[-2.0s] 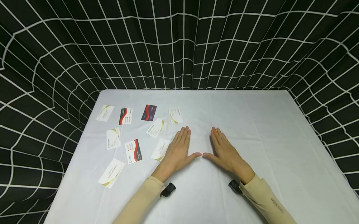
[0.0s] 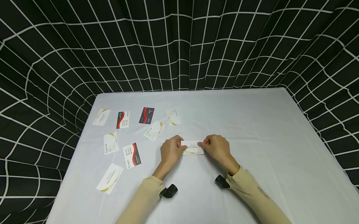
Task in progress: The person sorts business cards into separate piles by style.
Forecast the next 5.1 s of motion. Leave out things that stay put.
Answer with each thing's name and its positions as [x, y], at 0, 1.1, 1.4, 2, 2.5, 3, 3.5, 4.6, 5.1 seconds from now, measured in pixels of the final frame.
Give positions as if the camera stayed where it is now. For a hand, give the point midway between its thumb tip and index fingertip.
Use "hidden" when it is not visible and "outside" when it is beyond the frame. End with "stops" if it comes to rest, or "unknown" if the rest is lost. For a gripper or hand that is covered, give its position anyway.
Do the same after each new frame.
white and gold business card: [154, 130] [150, 132] [150, 133] [169, 137] [193, 146] [193, 147] [193, 147] [193, 150] [193, 150]
white and gold business card: [173, 118] [173, 118] [173, 118] [173, 118] [173, 118] [173, 118] [173, 118] [175, 128] [193, 142]
left hand: [188, 144] [157, 139] [149, 135] [168, 135] [189, 144] [189, 144] [189, 143] [174, 132] [187, 139]
right hand: [205, 146] [159, 127] [160, 127] [182, 134] [206, 146] [206, 147] [207, 145] [182, 122] [205, 141]

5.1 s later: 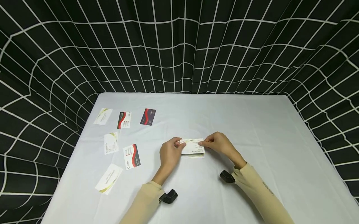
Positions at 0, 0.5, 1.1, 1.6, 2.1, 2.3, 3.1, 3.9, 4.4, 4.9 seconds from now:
white and gold business card: [109, 179] [109, 179] [109, 179] [109, 179] [111, 173] [111, 173] [166, 152] [197, 151] [195, 150] [198, 148]
left hand: [187, 142] [189, 145] [189, 145] [159, 157] [114, 180] [116, 180] [160, 152] [191, 147] [184, 141] [113, 138]
right hand: [205, 145] [206, 150] [207, 151] [166, 152] [120, 172] [120, 173] [177, 153] [208, 155] [205, 150] [135, 135]

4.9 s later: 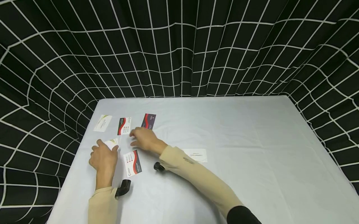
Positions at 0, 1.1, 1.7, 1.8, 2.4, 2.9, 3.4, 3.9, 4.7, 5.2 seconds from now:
white and gold business card: [112, 145] [147, 138] [193, 154] [194, 154] [195, 155] [196, 156] [196, 156] [196, 156] [196, 156] hidden
white and gold business card: [103, 123] [103, 123] [103, 123] [103, 123] [103, 123] [103, 123] [104, 122] [107, 125] [186, 145] [191, 150]
left hand: [113, 144] [141, 137] [188, 151] [189, 151] [189, 150] [121, 130] [104, 132] [106, 130] [186, 144] [192, 149]
right hand: [135, 141] [159, 136] [207, 156] [207, 156] [207, 152] [140, 126] [110, 122] [114, 118] [201, 149] [208, 156]

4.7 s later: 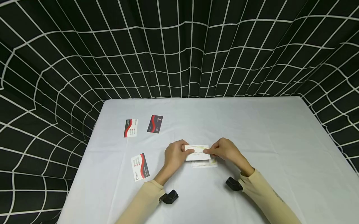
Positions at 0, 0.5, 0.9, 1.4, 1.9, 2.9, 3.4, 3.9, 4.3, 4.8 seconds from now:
white and gold business card: [197, 152] [204, 159] [203, 159] [209, 159] stops
red, white and black business card: [140, 167] [140, 167] [140, 167] [142, 171] [145, 164] [235, 160] stops
dark business card with red stripe: [155, 124] [155, 124] [155, 124] [155, 124] [155, 124] [155, 124] [155, 124] [155, 124] [153, 125] [164, 126]
left hand: [194, 148] [200, 153] [194, 151] [137, 149] [141, 157] [230, 158] [229, 155] unknown
right hand: [211, 153] [217, 161] [207, 154] [143, 166] [148, 156] [244, 157] [238, 157] unknown

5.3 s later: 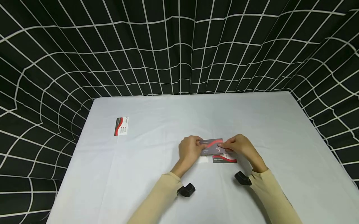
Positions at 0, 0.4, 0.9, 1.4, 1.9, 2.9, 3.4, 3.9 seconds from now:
dark business card with red stripe: [211, 147] [227, 155] stops
red, white and black business card: [122, 126] [122, 126] [122, 126] [122, 126] [120, 126] [126, 132] [179, 136] [225, 153]
left hand: [207, 143] [222, 151] [221, 153] [174, 135] [119, 134] [128, 136] [174, 135] [218, 147]
right hand: [224, 148] [238, 158] [239, 158] [186, 138] [127, 123] [138, 130] [192, 139] [238, 159]

